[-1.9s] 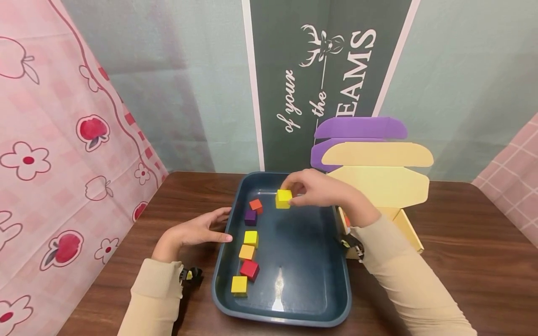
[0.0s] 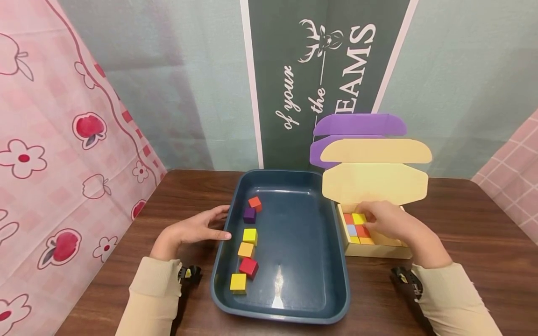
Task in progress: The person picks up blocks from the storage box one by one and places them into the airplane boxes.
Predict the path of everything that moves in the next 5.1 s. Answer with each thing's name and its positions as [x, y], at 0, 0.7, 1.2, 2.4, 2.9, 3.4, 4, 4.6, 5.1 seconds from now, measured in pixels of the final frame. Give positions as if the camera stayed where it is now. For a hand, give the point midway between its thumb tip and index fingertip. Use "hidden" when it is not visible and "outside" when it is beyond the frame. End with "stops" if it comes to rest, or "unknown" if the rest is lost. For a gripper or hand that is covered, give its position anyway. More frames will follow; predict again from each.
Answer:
red-orange block: [256, 203] [256, 203] [256, 203] [256, 205] [258, 209] [261, 203] [286, 196] [347, 204] [382, 232]
right hand: [367, 225] [354, 210] [304, 190] [259, 205] [264, 210] [268, 202] [296, 195] [359, 207] [395, 234]

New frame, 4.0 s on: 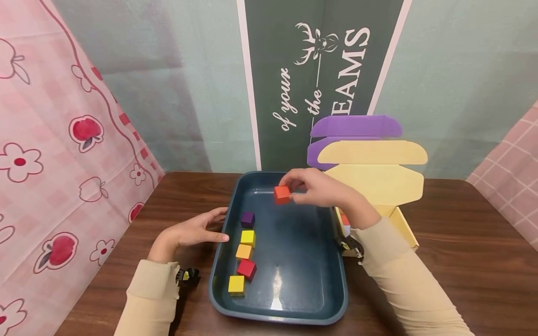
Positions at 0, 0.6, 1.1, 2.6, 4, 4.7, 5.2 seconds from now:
red-orange block: [282, 195] [342, 203] [377, 231] [375, 240] stops
right hand: [291, 194] [354, 206] [390, 233] [327, 218] [240, 286] [243, 288] [246, 278]

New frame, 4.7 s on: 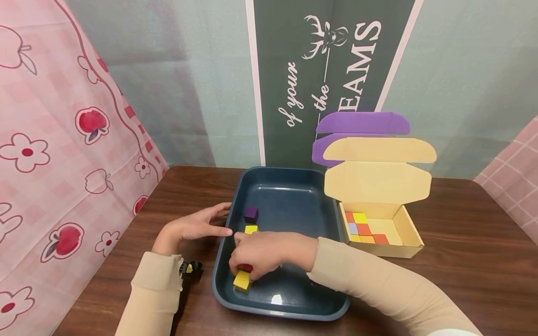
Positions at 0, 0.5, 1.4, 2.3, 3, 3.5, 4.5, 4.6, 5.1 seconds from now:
yellow block: [242, 280] [243, 272] [308, 223] [380, 218] [376, 228] stops
right hand: [247, 284] [250, 274] [319, 225] [390, 221] [385, 233] [377, 221] [259, 251] [258, 255] [257, 268]

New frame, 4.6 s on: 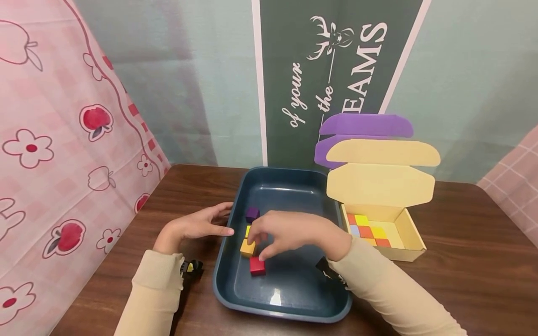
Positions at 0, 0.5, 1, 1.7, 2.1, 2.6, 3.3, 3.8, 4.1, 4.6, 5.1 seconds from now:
dark red block: [257, 266] [257, 266] [259, 268] [276, 234] [329, 208] [379, 211] [375, 220] stops
right hand: [260, 256] [259, 268] [265, 276] [282, 241] [338, 216] [387, 217] [380, 227] [382, 226] [383, 224] [382, 223] [334, 208]

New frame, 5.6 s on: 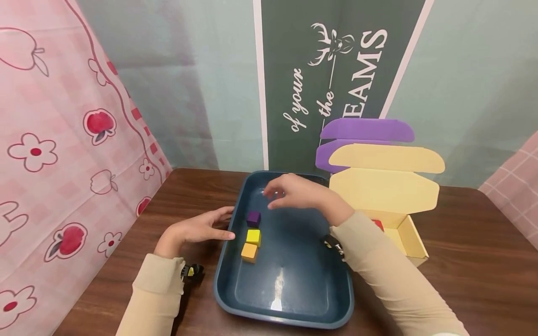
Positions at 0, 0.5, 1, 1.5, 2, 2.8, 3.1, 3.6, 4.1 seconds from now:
purple block: [254, 219] [251, 216] [257, 217] [263, 212] [289, 209] [392, 225] [408, 239] [399, 248] [400, 251]
right hand: [271, 204] [255, 215] [261, 219] [269, 213] [299, 210] [405, 230] [419, 245] [406, 254] [402, 238]

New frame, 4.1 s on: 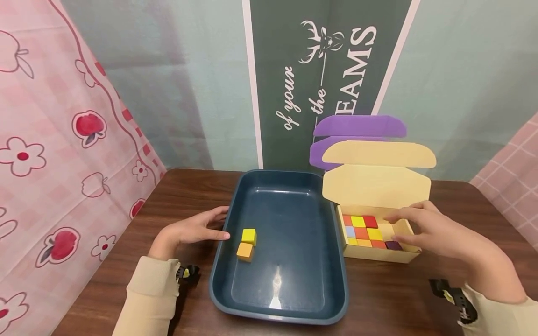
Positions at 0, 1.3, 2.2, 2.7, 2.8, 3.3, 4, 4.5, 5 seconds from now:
yellow block: [249, 236] [249, 236] [252, 238] [255, 242] [255, 241] [259, 227] [327, 210] [386, 218] [389, 228]
right hand: [395, 233] [258, 223] [254, 242] [258, 245] [259, 244] [263, 230] [336, 213] [398, 221] [400, 232]

